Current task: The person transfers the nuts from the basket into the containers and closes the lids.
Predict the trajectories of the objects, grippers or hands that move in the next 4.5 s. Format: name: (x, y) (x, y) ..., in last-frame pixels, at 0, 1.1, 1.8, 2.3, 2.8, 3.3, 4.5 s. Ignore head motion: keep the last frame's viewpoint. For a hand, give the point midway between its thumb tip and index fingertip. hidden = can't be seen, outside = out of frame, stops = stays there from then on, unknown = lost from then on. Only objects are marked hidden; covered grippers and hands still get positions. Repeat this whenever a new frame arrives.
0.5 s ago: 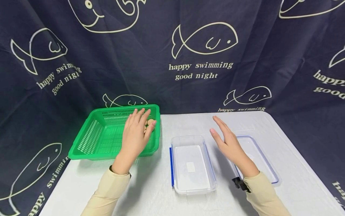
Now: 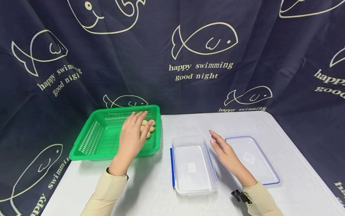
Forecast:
left hand: (152, 118) (148, 110) (136, 100) (131, 108) (131, 119) (132, 123) (134, 123)
right hand: (214, 136) (212, 153) stops

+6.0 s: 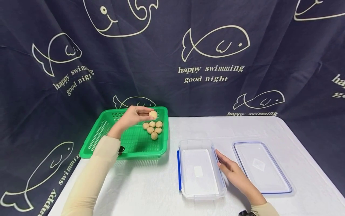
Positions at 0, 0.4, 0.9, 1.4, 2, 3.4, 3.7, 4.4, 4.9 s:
walnut: (153, 115) (168, 122) (191, 136) (205, 150) (209, 160) (207, 164) stops
left hand: (156, 115) (172, 122) (195, 136) (209, 151) (213, 161) (211, 152) (207, 143) (172, 105) (152, 102)

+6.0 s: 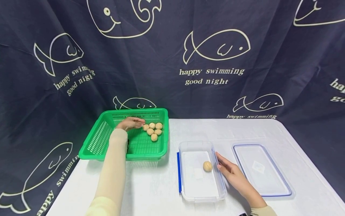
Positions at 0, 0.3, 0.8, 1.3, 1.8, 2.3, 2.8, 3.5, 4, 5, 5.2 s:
walnut: (146, 127) (146, 127) (146, 129) (146, 129) (145, 127) (144, 125) (148, 120) (156, 113) (170, 114) (203, 144) (205, 147)
left hand: (146, 124) (148, 126) (149, 129) (148, 129) (149, 127) (147, 124) (151, 119) (160, 113) (173, 114) (207, 144) (209, 148)

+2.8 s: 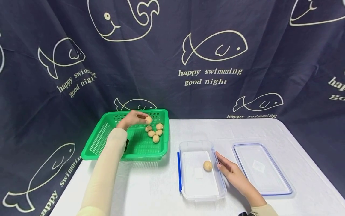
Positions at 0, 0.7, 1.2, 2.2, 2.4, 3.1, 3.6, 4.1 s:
walnut: (148, 120) (156, 113) (169, 114) (202, 143) (204, 146) (205, 153) stops
left hand: (152, 119) (159, 113) (172, 114) (206, 143) (208, 147) (209, 154) stops

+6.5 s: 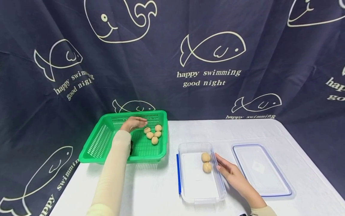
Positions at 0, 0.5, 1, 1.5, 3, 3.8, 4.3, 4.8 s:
walnut: (147, 130) (147, 130) (148, 130) (148, 126) (170, 117) (199, 141) (209, 166) (210, 172)
left hand: (150, 122) (149, 129) (150, 130) (150, 125) (171, 118) (202, 142) (212, 166) (213, 173)

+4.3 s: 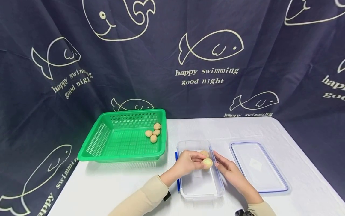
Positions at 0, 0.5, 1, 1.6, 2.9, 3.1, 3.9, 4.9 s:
walnut: (208, 163) (208, 169) (208, 176) (209, 180) stops
left hand: (210, 163) (211, 171) (212, 176) (212, 178) (175, 120) (166, 111) (157, 113) (159, 127)

